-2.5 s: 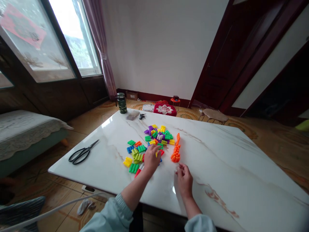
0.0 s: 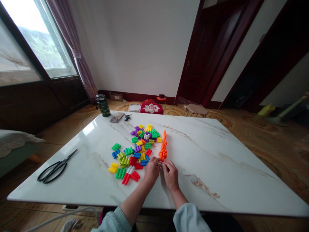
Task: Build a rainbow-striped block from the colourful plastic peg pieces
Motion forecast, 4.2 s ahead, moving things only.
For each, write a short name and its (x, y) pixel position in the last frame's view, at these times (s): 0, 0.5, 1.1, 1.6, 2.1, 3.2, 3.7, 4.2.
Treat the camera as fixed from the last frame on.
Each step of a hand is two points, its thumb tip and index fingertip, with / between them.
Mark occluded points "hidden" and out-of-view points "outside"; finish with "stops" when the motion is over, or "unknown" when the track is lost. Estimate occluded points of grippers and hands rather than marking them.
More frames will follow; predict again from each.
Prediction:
orange peg piece: (142, 142) (142, 142) (143, 140) (151, 145) (157, 167) (160, 161) (164, 156) (165, 153)
left hand: (159, 165)/(162, 163) (159, 165)/(164, 164) (143, 144)/(145, 140) (149, 146)/(151, 143) (154, 169)/(157, 166) (159, 165)/(159, 160) (161, 154)/(160, 147) (164, 155)/(163, 148)
right hand: (164, 163)/(161, 164) (164, 163)/(161, 163) (164, 163)/(162, 167) (164, 163)/(162, 166) (161, 166)/(160, 165) (166, 163)/(166, 163) (170, 156)/(172, 151) (168, 154)/(168, 148)

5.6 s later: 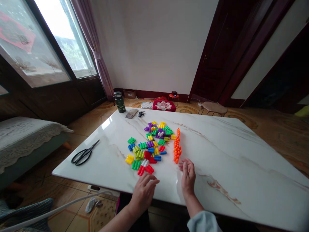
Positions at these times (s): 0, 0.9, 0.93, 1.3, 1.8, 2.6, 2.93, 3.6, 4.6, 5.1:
lime green peg piece: hidden hidden hidden hidden (141, 147) (171, 163) (186, 161) (184, 131) (181, 131) (181, 130)
left hand: (154, 185)/(161, 182) (145, 155)/(149, 153) (145, 155)/(149, 153) (150, 144)/(153, 140) (142, 148)/(144, 144) (171, 165)/(172, 164) (166, 164)/(168, 162) (163, 164)/(168, 156) stops
right hand: (186, 162)/(185, 159) (182, 162)/(181, 159) (182, 162)/(181, 159) (183, 162)/(181, 159) (182, 161)/(179, 159) (173, 166)/(172, 164) (188, 160)/(187, 161) (185, 133)/(184, 132) (184, 133)/(182, 127) (185, 131)/(183, 127)

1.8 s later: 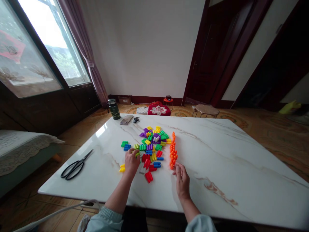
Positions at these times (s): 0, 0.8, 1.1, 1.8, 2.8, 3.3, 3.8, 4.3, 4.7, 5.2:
lime green peg piece: (137, 154) (168, 169) (182, 165) (179, 134) (176, 134) stops
lime green peg piece: hidden (136, 148) (136, 148) (136, 148) (136, 148) (136, 148) (136, 148) (140, 140) (181, 138) (178, 140)
left hand: (138, 155)/(139, 151) (167, 170)/(169, 170) (162, 170)/(165, 167) (160, 170)/(164, 161) (160, 170)/(165, 161) (161, 171)/(165, 161) (163, 172)/(165, 163) (162, 172)/(164, 163) (161, 170)/(164, 161) (160, 170)/(164, 161)
right hand: (178, 166)/(176, 164) (169, 171)/(168, 170) (184, 164)/(183, 165) (180, 136)/(179, 136) (179, 136)/(177, 130) (180, 135)/(178, 130) (137, 142)/(137, 141) (140, 141)/(140, 139) (182, 139)/(182, 137) (177, 142)/(179, 143)

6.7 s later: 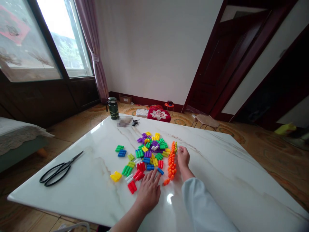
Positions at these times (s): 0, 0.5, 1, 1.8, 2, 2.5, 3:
lime green peg piece: (131, 164) (133, 161) (135, 157) (183, 160) (181, 161) (182, 162) (178, 157)
right hand: (179, 148)/(178, 146) (130, 165)/(127, 164) (132, 159)/(133, 154) (183, 161)/(182, 157) (179, 163)/(178, 158) (180, 161)/(181, 160) (182, 159)/(178, 154)

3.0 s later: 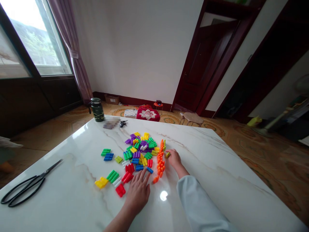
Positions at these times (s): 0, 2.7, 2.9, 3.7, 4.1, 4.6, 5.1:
lime green peg piece: (119, 159) hidden (125, 154) (165, 157) stops
right hand: (170, 156)/(166, 152) (117, 161)/(114, 159) (125, 157)/(125, 151) (166, 160)/(164, 154) (168, 162)/(166, 161) (168, 162)/(164, 160) (168, 162)/(165, 156)

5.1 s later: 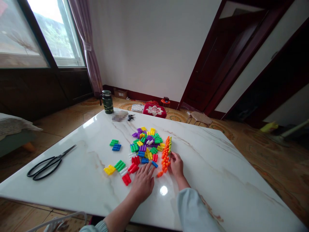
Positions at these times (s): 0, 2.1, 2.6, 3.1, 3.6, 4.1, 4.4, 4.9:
right hand: (172, 159)/(171, 153) (133, 170)/(131, 162) (132, 169)/(132, 161) (148, 152)/(147, 149) (160, 147)/(159, 147) (161, 147)/(158, 145) (158, 149)/(156, 151) (163, 144)/(161, 140)

